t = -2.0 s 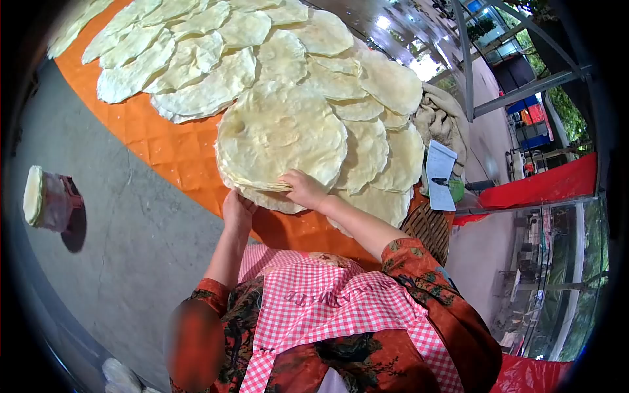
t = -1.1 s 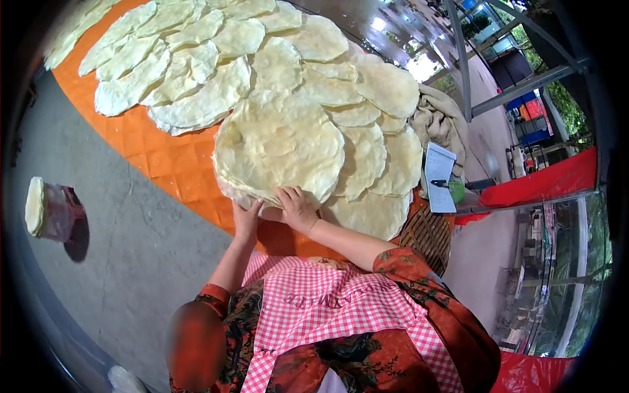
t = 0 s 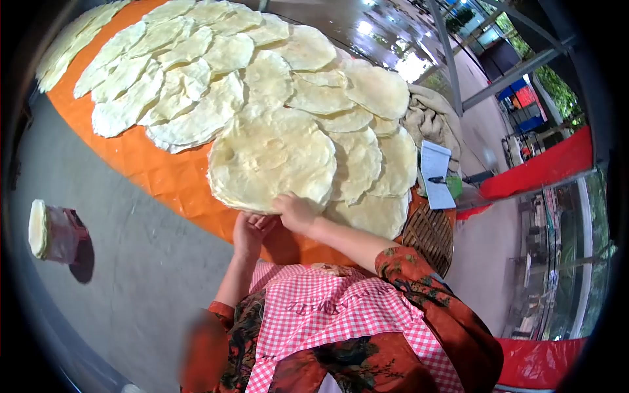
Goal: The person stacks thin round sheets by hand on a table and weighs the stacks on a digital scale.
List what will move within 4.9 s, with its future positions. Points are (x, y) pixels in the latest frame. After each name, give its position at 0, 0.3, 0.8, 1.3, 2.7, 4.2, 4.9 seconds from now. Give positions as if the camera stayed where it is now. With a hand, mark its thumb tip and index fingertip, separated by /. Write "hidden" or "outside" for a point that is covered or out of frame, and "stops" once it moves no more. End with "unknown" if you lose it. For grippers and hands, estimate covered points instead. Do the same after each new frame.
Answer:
stack of thin round pale sheets: (272, 161) (273, 184) (272, 186) (270, 185) (269, 201) (290, 206) (284, 199)
left hand: (246, 211)/(257, 206) (249, 233)/(251, 224) (253, 246)/(253, 225) (249, 243)/(251, 226) (225, 230)/(224, 217) (220, 201)/(219, 204) (228, 191)/(233, 183)
right hand: (284, 212)/(277, 203) (282, 251)/(277, 232) (272, 247)/(267, 221) (274, 233)/(261, 220) (321, 189)/(317, 189) (335, 224)/(327, 219) (317, 218)/(324, 210)

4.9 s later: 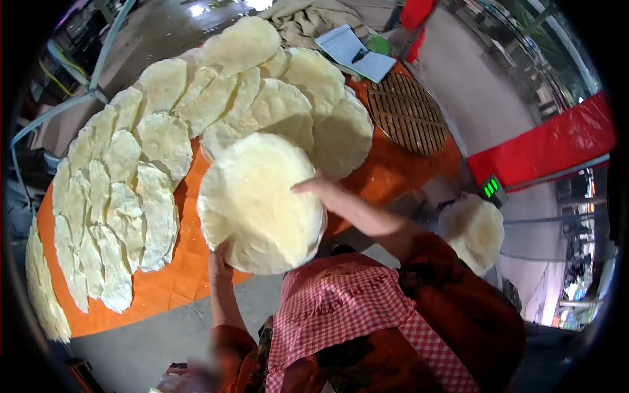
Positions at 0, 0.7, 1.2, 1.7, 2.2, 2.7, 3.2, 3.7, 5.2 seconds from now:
stack of thin round pale sheets: (261, 203) (261, 198) (269, 202) (252, 220) (259, 221) (409, 219) (507, 238) (499, 239) (484, 215)
stack of thin round pale sheets: (270, 116) (270, 116) (270, 116) (270, 116) (270, 116) (270, 116) (270, 116) (270, 116) (260, 127)
left hand: (225, 243)/(222, 232) (209, 233)/(219, 223) (222, 244)/(229, 233) (207, 257)/(213, 247) (226, 269)/(226, 261) (357, 220)/(355, 207) (485, 224)/(482, 214) (474, 236)/(473, 231) (266, 201)/(261, 198)
right hand: (294, 194)/(295, 179) (309, 201)/(306, 193) (322, 194)/(309, 196) (313, 216)/(303, 209) (295, 205)/(289, 186) (435, 229)/(436, 214) (516, 256)/(518, 250) (501, 257)/(502, 255) (284, 155)/(281, 138)

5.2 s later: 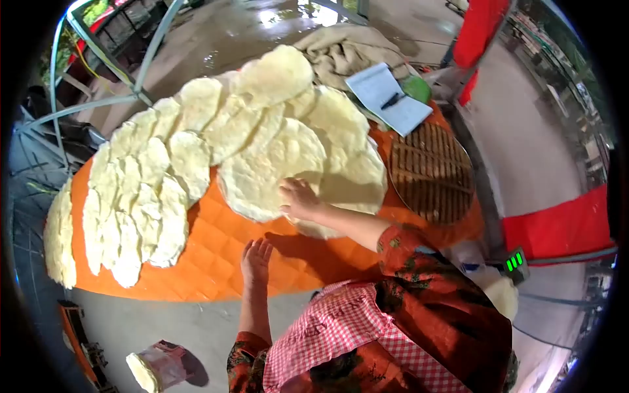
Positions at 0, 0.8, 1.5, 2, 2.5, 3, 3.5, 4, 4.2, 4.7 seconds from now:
stack of thin round pale sheets: (272, 169) (284, 141) (272, 79) (254, 72) (322, 140) (300, 118) (331, 181) (334, 178) (326, 175) (296, 160)
left hand: (254, 245)/(254, 239) (229, 219)/(224, 217) (224, 209)/(220, 213) (225, 209)/(223, 215) (224, 209)/(222, 214) (225, 208)/(222, 214) (225, 207)/(222, 213) (223, 209)/(221, 214) (223, 210)/(221, 213) (230, 226)/(260, 219)
right hand: (284, 204)/(285, 186) (247, 99)/(244, 93) (297, 67)/(306, 62) (257, 41)/(260, 36) (357, 131)/(364, 124) (315, 87)/(318, 84) (372, 192)/(380, 191) (367, 188)/(373, 184) (361, 175)/(370, 166) (310, 134)/(322, 95)

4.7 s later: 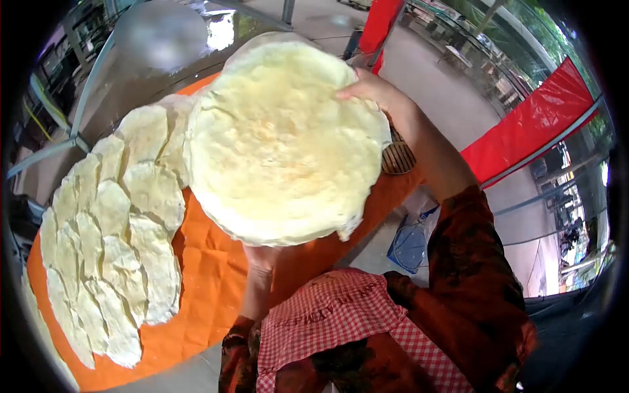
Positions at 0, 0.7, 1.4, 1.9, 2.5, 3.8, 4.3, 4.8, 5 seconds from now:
stack of thin round pale sheets: (285, 145) (286, 202) (287, 205) (286, 202) (285, 204) (286, 199) (284, 201) (281, 200) (279, 208)
left hand: (239, 229)/(264, 213) (253, 259)/(254, 253) (264, 245)/(263, 249) (266, 245)/(267, 248) (267, 242)/(268, 235) (276, 249)/(274, 240) (279, 246)/(270, 237) (275, 246)/(273, 243) (273, 246)/(274, 243)
right hand: (333, 99)/(325, 75) (297, 250)/(289, 240) (310, 172)/(308, 175) (292, 235)/(289, 233) (294, 224)/(289, 219) (310, 233)/(299, 227) (290, 247)/(287, 233) (302, 178)/(300, 181) (310, 135)/(302, 134)

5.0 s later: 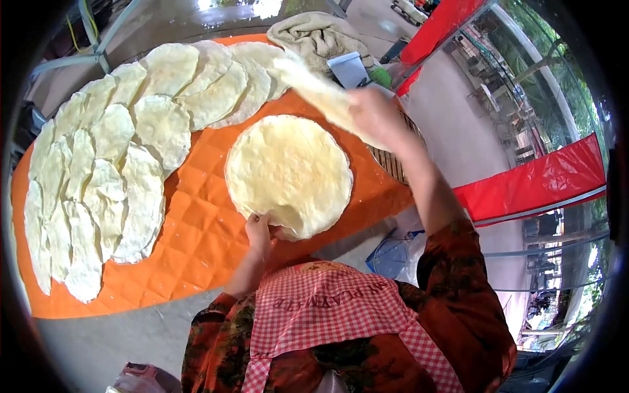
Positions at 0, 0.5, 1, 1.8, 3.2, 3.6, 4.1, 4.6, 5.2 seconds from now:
left hand: (268, 214)/(269, 211) (268, 210)/(271, 206) (275, 208)/(278, 204) (258, 222)/(252, 215) (265, 214)/(266, 209) (266, 214)/(268, 207) (230, 193)/(226, 187) (246, 195)/(243, 189) (247, 218)/(240, 210)
right hand: (347, 111)/(339, 109) (284, 211)/(280, 200) (287, 207)/(283, 190) (295, 206)/(291, 203) (323, 145)/(314, 146) (278, 216)/(273, 203) (321, 148)/(315, 147) (298, 195)/(295, 192) (326, 136)/(323, 135)

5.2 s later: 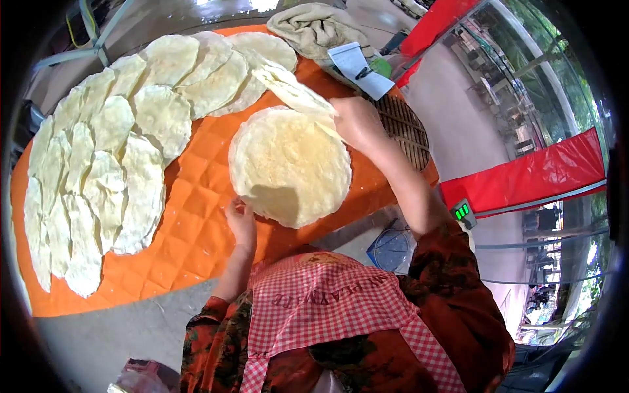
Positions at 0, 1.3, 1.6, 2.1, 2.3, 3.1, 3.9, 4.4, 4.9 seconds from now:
stack of thin round pale sheets: (290, 162) (294, 158) (293, 158) (293, 156) (295, 113) (299, 140) (271, 165) (272, 165) (272, 170)
left hand: (249, 204)/(242, 196) (233, 175)/(243, 173) (255, 195)/(252, 185) (263, 196)/(261, 192) (261, 201)/(263, 194) (249, 198)/(254, 193) (234, 205)/(228, 194) (248, 216)/(247, 208) (246, 216)/(233, 207)
right hand: (329, 119)/(326, 118) (304, 188)/(293, 182) (301, 192)/(292, 182) (294, 191)/(294, 182) (328, 129)/(322, 126) (305, 136)/(294, 129) (319, 140)/(313, 144) (307, 128)/(304, 128) (287, 124)/(290, 127)

